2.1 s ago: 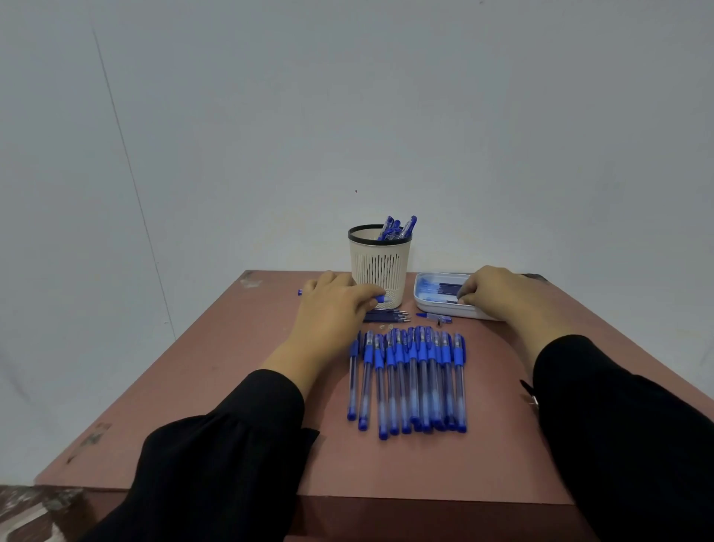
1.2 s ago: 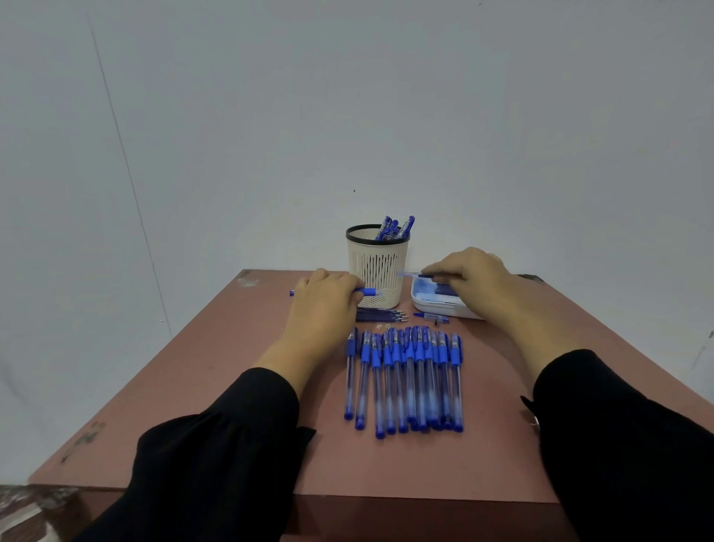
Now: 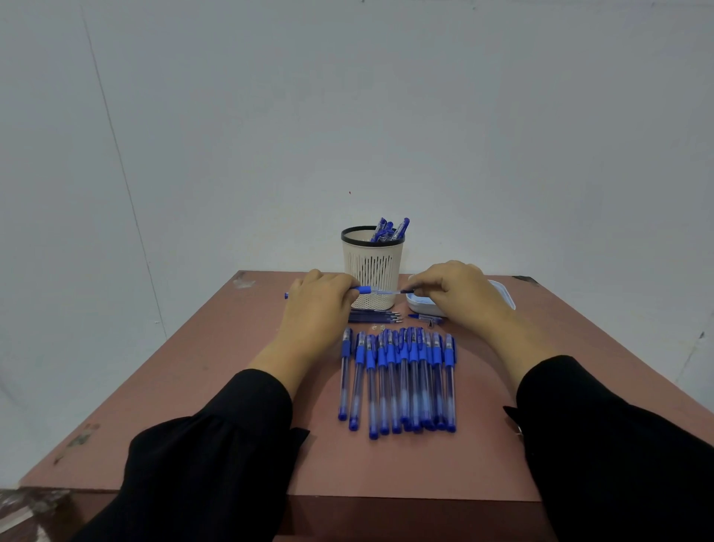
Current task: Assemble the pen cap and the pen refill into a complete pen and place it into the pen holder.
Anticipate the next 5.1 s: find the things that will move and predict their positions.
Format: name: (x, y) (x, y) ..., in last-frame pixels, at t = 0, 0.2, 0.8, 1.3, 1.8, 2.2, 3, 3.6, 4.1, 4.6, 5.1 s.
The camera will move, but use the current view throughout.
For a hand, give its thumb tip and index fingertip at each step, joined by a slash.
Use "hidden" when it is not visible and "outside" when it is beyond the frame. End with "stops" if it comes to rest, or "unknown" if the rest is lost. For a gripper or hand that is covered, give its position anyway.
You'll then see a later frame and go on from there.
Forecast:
blue gel pen: (330, 293) (330, 293) (329, 293) (330, 292) (340, 294) (335, 294) (339, 294) (345, 294) stops
blue ink refill: (411, 292) (410, 287) (411, 287) (411, 287) (397, 289) (384, 288) hidden hidden hidden hidden hidden
small silver pen tip: (431, 324) (431, 324) (431, 324) (431, 324) (431, 324) (431, 324) (424, 312) (392, 292) stops
left hand: (355, 281)/(358, 283) (354, 283)/(358, 283) (354, 279)/(357, 281) (354, 279)/(357, 279) (365, 285)/(371, 280) (359, 283)/(364, 278) (363, 284)/(369, 279) (367, 285)/(373, 281) (370, 285)/(375, 280) stops
right hand: (420, 286)/(400, 284) (426, 285)/(402, 281) (429, 286)/(403, 281) (425, 287)/(402, 281) (400, 293)/(389, 254) (418, 282)/(417, 287) (421, 310)/(419, 312) (393, 285)/(391, 296) (390, 282)/(389, 299) (390, 280)/(387, 305) (389, 290)/(390, 304)

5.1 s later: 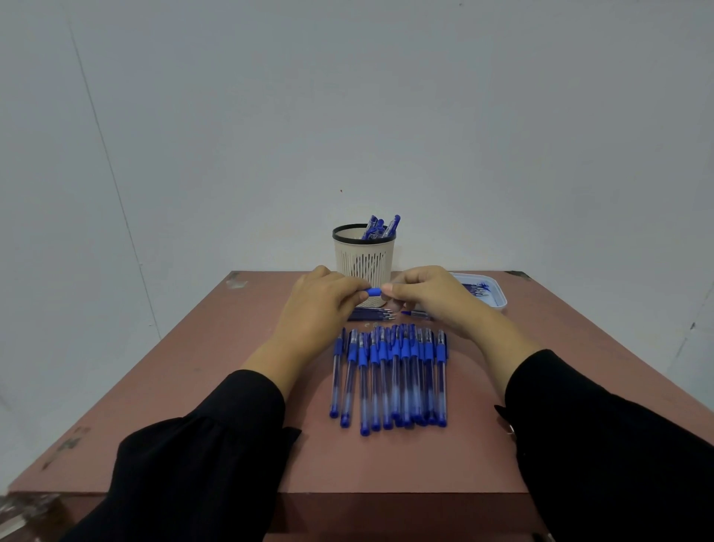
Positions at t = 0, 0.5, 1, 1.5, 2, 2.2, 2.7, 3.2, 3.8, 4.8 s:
blue gel pen: (340, 293) (335, 295) (335, 294) (340, 291) (347, 290) (364, 260) (370, 213) (368, 231) hidden hidden
blue gel pen: (336, 373) (336, 373) (336, 373) (336, 373) (336, 373) (336, 373) (336, 373) (336, 373) (330, 380) (330, 309)
clear pen cap with blue clip: (416, 313) (416, 313) (402, 296) (390, 285) (382, 286) (394, 247) (379, 186) hidden hidden hidden
clear pen cap with blue clip: (339, 338) (339, 338) (339, 338) (339, 338) (339, 338) (339, 338) (339, 338) (339, 338) (337, 346) (383, 303)
left hand: (365, 285)/(371, 280) (356, 284)/(361, 278) (356, 284)/(361, 278) (358, 280)/(364, 274) (363, 279)/(362, 279) (354, 267)/(346, 249) (376, 258)/(336, 241) (355, 266)/(322, 247) (340, 339)/(328, 349) (381, 298)/(385, 295)
right hand: (380, 287)/(381, 301) (423, 314)/(423, 311) (400, 301)/(398, 299) (388, 292)/(384, 284) (388, 293)/(381, 280) (402, 249)/(405, 238) (378, 187)/(374, 177) (391, 216)/(384, 220) (399, 305)/(396, 318) (392, 302)/(383, 295)

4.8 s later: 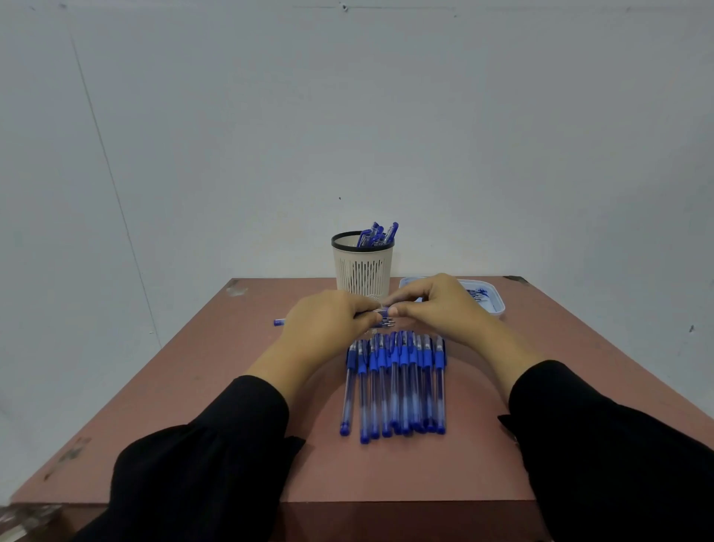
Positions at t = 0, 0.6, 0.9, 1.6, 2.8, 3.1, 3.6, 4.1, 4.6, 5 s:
blue gel pen: (329, 316) (311, 309) (325, 304) (338, 301) (337, 300) (329, 299) (330, 301) (332, 301) (280, 286) (286, 287)
blue ink refill: hidden hidden hidden hidden hidden hidden hidden (376, 301) (379, 304) (352, 322)
clear pen cap with blue clip: (382, 310) (422, 322) stops
small silver pen tip: hidden hidden (370, 296) (385, 299) (394, 295) (416, 304) (428, 326) stops
left hand: (379, 305)/(384, 302) (341, 289)/(348, 288) (346, 300)/(360, 289) (367, 295)/(373, 293) (365, 291)/(371, 290) (355, 287)/(359, 285) (355, 289)/(360, 288) (356, 295)/(365, 290) (302, 276)/(313, 274) (307, 276)/(318, 274)
right hand: (390, 309)/(382, 302) (436, 324)/(429, 321) (431, 313)/(425, 311) (384, 289)/(382, 300) (396, 304)/(395, 293) (419, 306)/(413, 303) (433, 316)/(418, 317) (391, 297)/(384, 298) (415, 301)/(411, 304) (386, 310)/(386, 309)

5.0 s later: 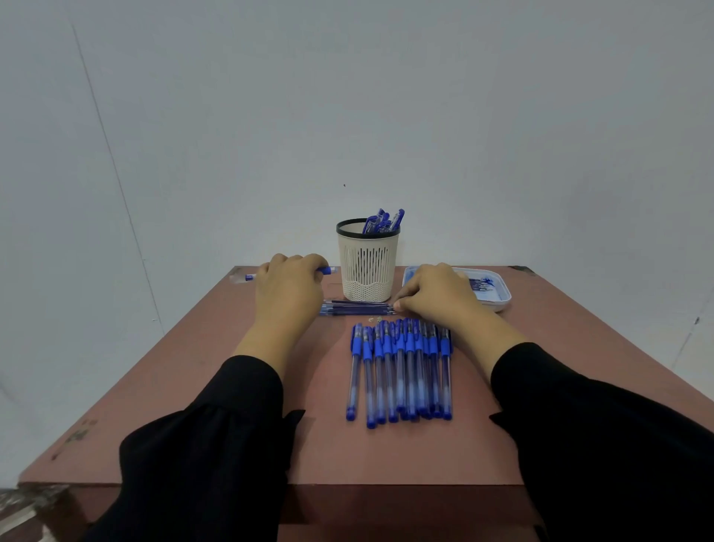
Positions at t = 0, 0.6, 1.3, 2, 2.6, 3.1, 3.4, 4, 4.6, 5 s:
blue gel pen: (290, 274) (295, 276) (298, 273) (299, 274) (302, 275) (327, 288) stops
blue ink refill: (357, 310) (354, 323) (352, 323) (353, 315) hidden hidden hidden hidden hidden hidden
blue ink refill: hidden hidden hidden hidden hidden hidden hidden (439, 292) (438, 281) (409, 285)
left hand: (311, 263)/(322, 261) (319, 266)/(328, 264) (321, 264)/(331, 262) (322, 264)/(332, 262) (325, 265)/(333, 263) (350, 278)/(360, 276) (351, 280)/(362, 277) (351, 280)/(363, 278) (356, 279)/(366, 274) (356, 274)/(361, 272)
right hand: (391, 298)/(391, 297) (384, 303)/(386, 301) (380, 315)/(383, 311) (376, 308)/(389, 306) (381, 292)/(392, 294) (458, 287)/(455, 281) (458, 289)/(450, 290) (452, 291)/(455, 292) (450, 272)/(444, 278) (420, 274)/(412, 280)

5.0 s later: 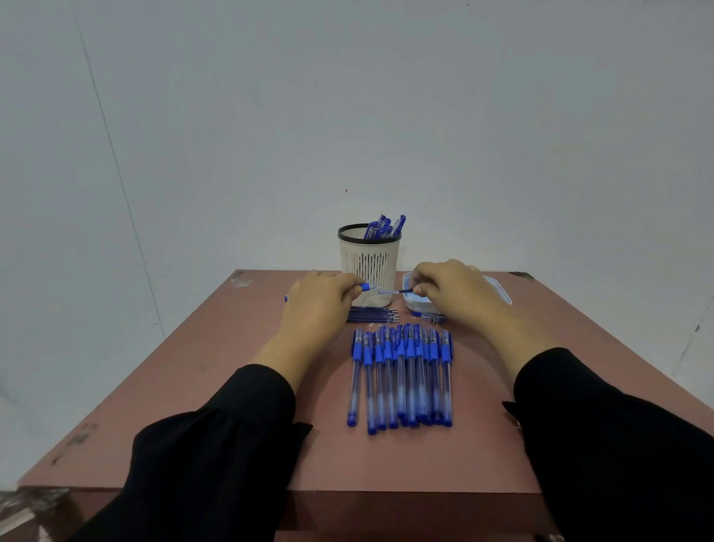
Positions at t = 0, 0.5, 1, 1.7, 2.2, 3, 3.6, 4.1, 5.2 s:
blue gel pen: (329, 293) (329, 293) (328, 292) (333, 294) (334, 292) (339, 292) stops
blue ink refill: (409, 291) (409, 289) (409, 289) (401, 291) (384, 288) hidden hidden hidden hidden
small silver pen tip: (433, 321) (433, 321) (433, 321) (433, 321) (433, 321) (428, 317) (389, 289) stops
left hand: (357, 279)/(362, 277) (357, 280)/(361, 280) (357, 280)/(361, 280) (361, 286)/(368, 279) (362, 281)/(369, 276) (365, 283)/(372, 277) (371, 283)/(377, 277) (372, 279)/(380, 273) (366, 280)/(373, 275)
right hand: (420, 280)/(412, 285) (418, 279)/(409, 286) (416, 281)/(408, 287) (407, 286)/(399, 289) (413, 291)/(414, 289) (427, 313)/(424, 312) (393, 283)/(391, 295) (386, 281)/(390, 296) (402, 277)/(402, 297)

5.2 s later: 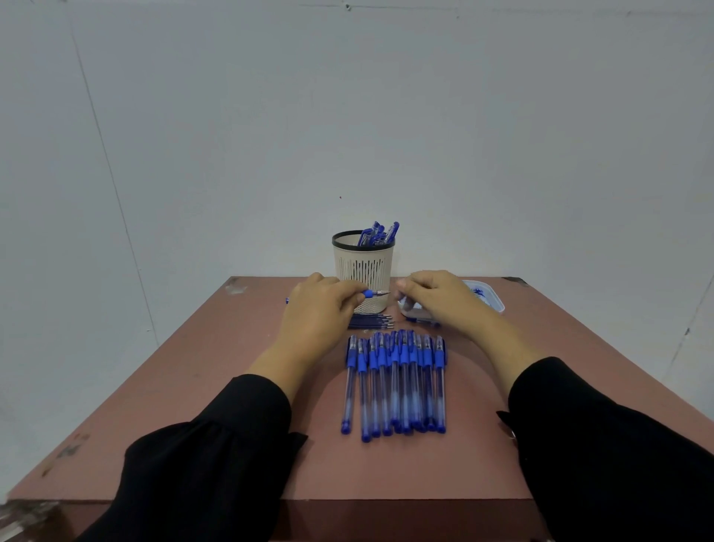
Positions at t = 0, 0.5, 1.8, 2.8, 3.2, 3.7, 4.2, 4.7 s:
blue gel pen: (336, 297) (334, 299) (345, 297) (393, 191) (362, 238) hidden hidden hidden
blue gel pen: (349, 384) (349, 384) (349, 384) (349, 384) (349, 384) (349, 384) (335, 390) (322, 343)
blue gel pen: (364, 390) (364, 390) (364, 390) (364, 390) (364, 390) (364, 390) (356, 389) (344, 388)
clear pen cap with blue clip: (421, 321) (419, 320) (385, 293) (420, 169) hidden hidden hidden hidden
left hand: (360, 286)/(367, 281) (357, 288)/(363, 282) (365, 290)/(365, 290) (357, 260)/(318, 236) (369, 262)/(333, 238) (354, 310)/(342, 322) (351, 349)/(338, 357) (347, 314)/(348, 313)
right hand: (396, 283)/(397, 303) (422, 318)/(427, 319) (388, 295)/(385, 292) (420, 170)/(428, 160) (357, 212)/(361, 228) (395, 298)/(396, 313) (389, 311)/(389, 331) (392, 305)/(383, 307)

